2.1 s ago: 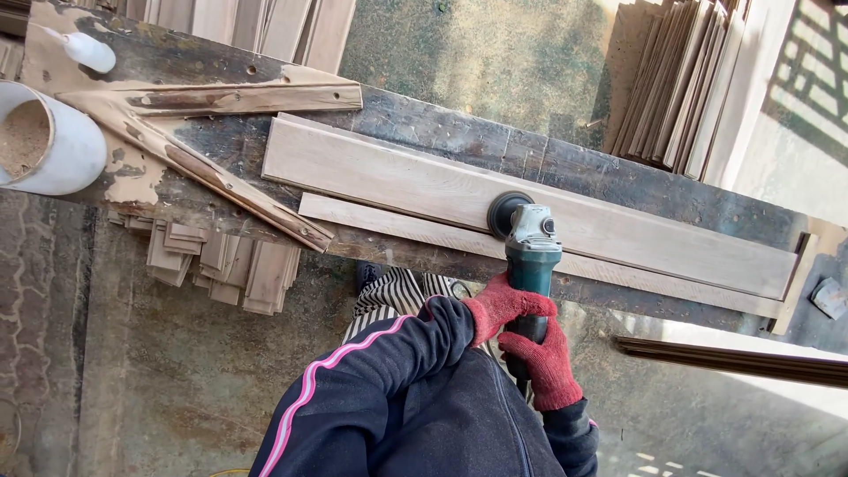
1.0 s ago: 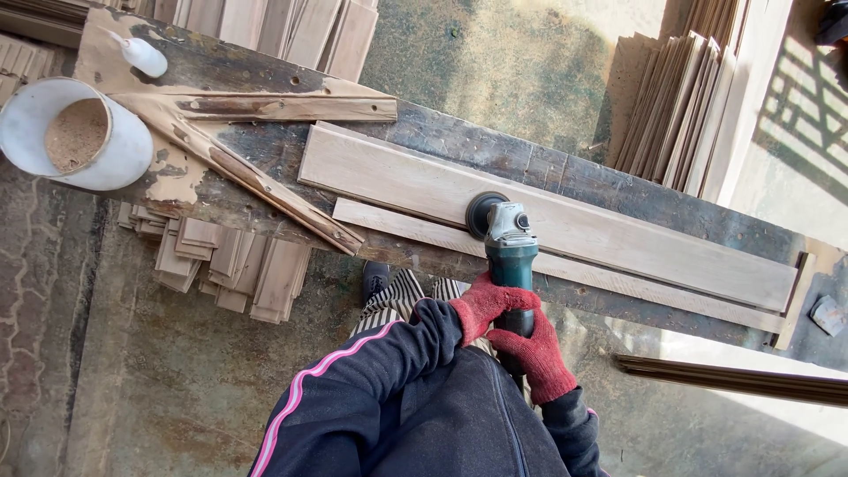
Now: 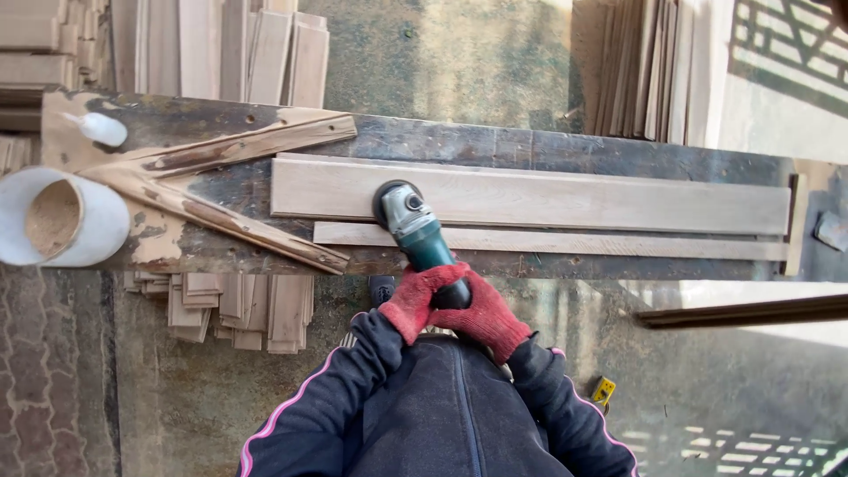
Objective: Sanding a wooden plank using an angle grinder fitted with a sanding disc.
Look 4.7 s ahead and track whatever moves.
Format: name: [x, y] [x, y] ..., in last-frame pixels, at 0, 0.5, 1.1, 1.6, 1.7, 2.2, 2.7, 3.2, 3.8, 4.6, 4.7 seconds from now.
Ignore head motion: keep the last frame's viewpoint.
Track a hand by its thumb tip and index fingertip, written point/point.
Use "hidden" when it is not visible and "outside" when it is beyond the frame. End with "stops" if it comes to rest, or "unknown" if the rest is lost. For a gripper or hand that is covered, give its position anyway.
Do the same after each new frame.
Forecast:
teal angle grinder with sanding disc: [424, 245] [464, 249] [562, 258] [601, 264] [603, 264] [566, 255] [447, 245] [460, 239] [399, 230] [459, 227] [468, 226]
left hand: [463, 262]/[442, 254] [497, 268]/[474, 256] [579, 283]/[560, 267] [625, 291]/[602, 276] [626, 291]/[603, 275] [598, 282]/[574, 265] [479, 271]/[466, 257] [489, 263]/[475, 252] [435, 242]/[419, 238] [484, 250]/[472, 240] [493, 252]/[479, 241]
right hand: [418, 321]/[441, 283] [465, 322]/[485, 287] [548, 317]/[567, 298] [583, 327]/[596, 314] [585, 327]/[597, 313] [556, 325]/[571, 307] [433, 323]/[453, 291] [441, 318]/[463, 289] [393, 310]/[415, 274] [442, 305]/[464, 282] [448, 305]/[470, 285]

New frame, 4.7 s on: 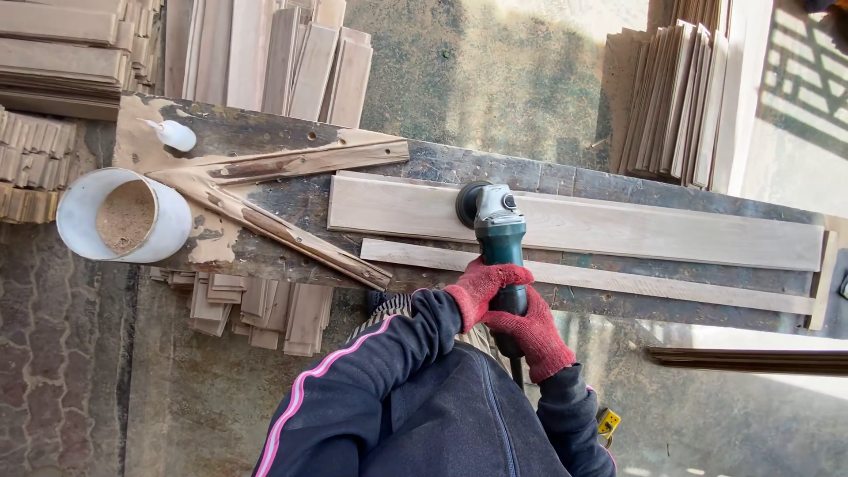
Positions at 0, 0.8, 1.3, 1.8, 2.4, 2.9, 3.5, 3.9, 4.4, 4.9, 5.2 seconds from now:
teal angle grinder with sanding disc: [501, 245] [477, 244] [457, 241] [437, 243] [520, 251] [451, 243] [436, 235] [580, 259] [542, 259] [419, 250] [443, 258]
left hand: [523, 274]/[507, 259] [502, 269]/[484, 257] [484, 259]/[464, 251] [471, 260]/[449, 256] [543, 276]/[526, 263] [477, 265]/[461, 258] [466, 252]/[444, 245] [593, 289]/[577, 273] [566, 287]/[549, 272] [454, 268]/[439, 260] [474, 279]/[457, 269]
right hand: [476, 323]/[499, 304] [456, 322]/[479, 299] [440, 319]/[464, 291] [423, 323]/[449, 290] [495, 319]/[515, 306] [433, 320]/[458, 296] [415, 308]/[439, 276] [546, 314]/[564, 307] [520, 328]/[538, 311] [404, 325]/[429, 287] [426, 333]/[447, 295]

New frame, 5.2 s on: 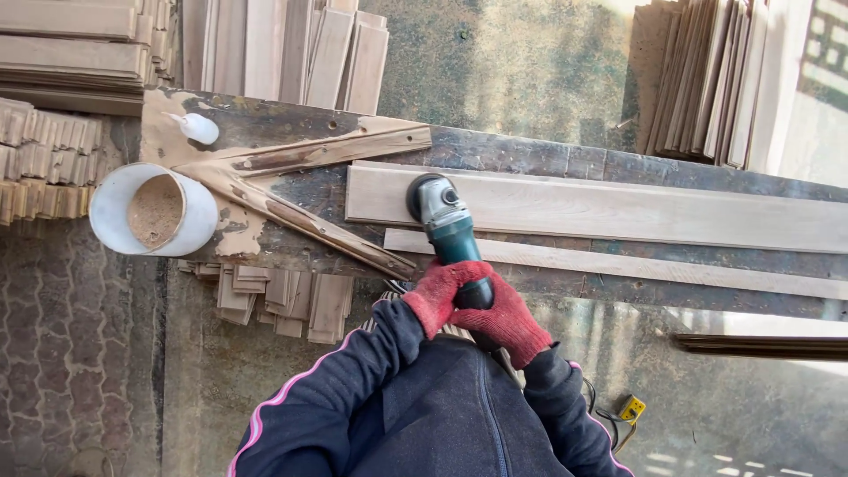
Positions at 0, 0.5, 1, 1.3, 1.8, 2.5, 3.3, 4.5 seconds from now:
teal angle grinder with sanding disc: [454, 242] [536, 250] [408, 243] [494, 242] [515, 266] [441, 248] [488, 234] [508, 249]
left hand: [486, 264]/[469, 254] [558, 277]/[542, 261] [451, 256]/[429, 253] [521, 266]/[503, 254] [535, 308]/[528, 282] [477, 262]/[456, 254] [529, 265]/[500, 251] [532, 275]/[514, 260]
right hand: [438, 319]/[459, 280] [506, 322]/[526, 305] [413, 316]/[433, 273] [472, 314]/[492, 278] [487, 335]/[508, 307] [431, 320]/[449, 278] [481, 305]/[500, 262] [490, 313]/[508, 279]

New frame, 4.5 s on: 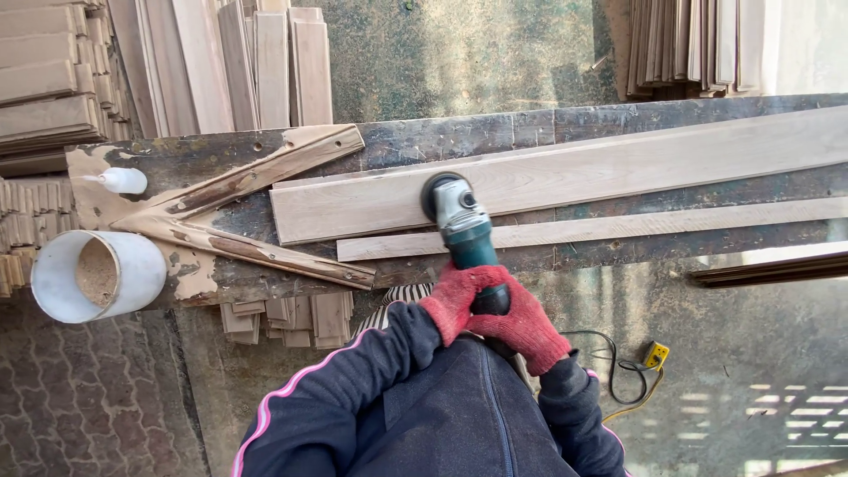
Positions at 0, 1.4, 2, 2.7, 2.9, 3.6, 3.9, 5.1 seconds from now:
teal angle grinder with sanding disc: [470, 246] [576, 229] [529, 226] [644, 231] [598, 226] [544, 229] [648, 233] [594, 255]
left hand: [503, 268]/[487, 253] [598, 254]/[577, 241] [548, 248]/[533, 241] [663, 256]/[637, 239] [616, 249]/[590, 233] [579, 255]/[547, 240] [667, 254]/[636, 238] [626, 280]/[594, 261]
right hand: [452, 321]/[471, 280] [551, 296]/[568, 273] [535, 309]/[544, 255] [617, 293]/[632, 277] [577, 292]/[590, 270] [553, 310]/[558, 273] [635, 298]/[645, 281] [577, 329]/[590, 303]

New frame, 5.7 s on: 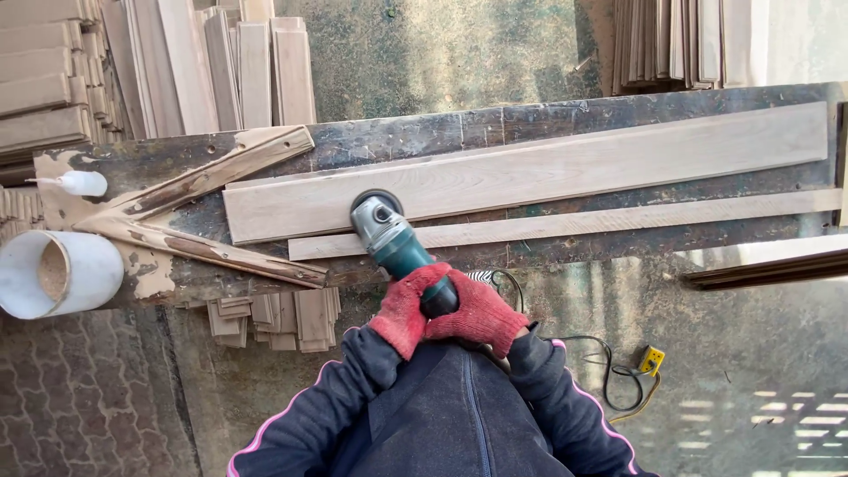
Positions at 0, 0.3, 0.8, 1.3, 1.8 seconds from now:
teal angle grinder with sanding disc: [403, 256] [454, 243] [502, 241] [452, 252] [691, 329]
left hand: [459, 257]/[432, 258] [495, 257]/[469, 252] [533, 264]/[514, 250] [481, 290]/[474, 259] [647, 325]/[659, 324]
right hand: [413, 335]/[429, 282] [448, 327]/[464, 276] [488, 321]/[506, 289] [480, 346]/[467, 278] [699, 438]/[657, 365]

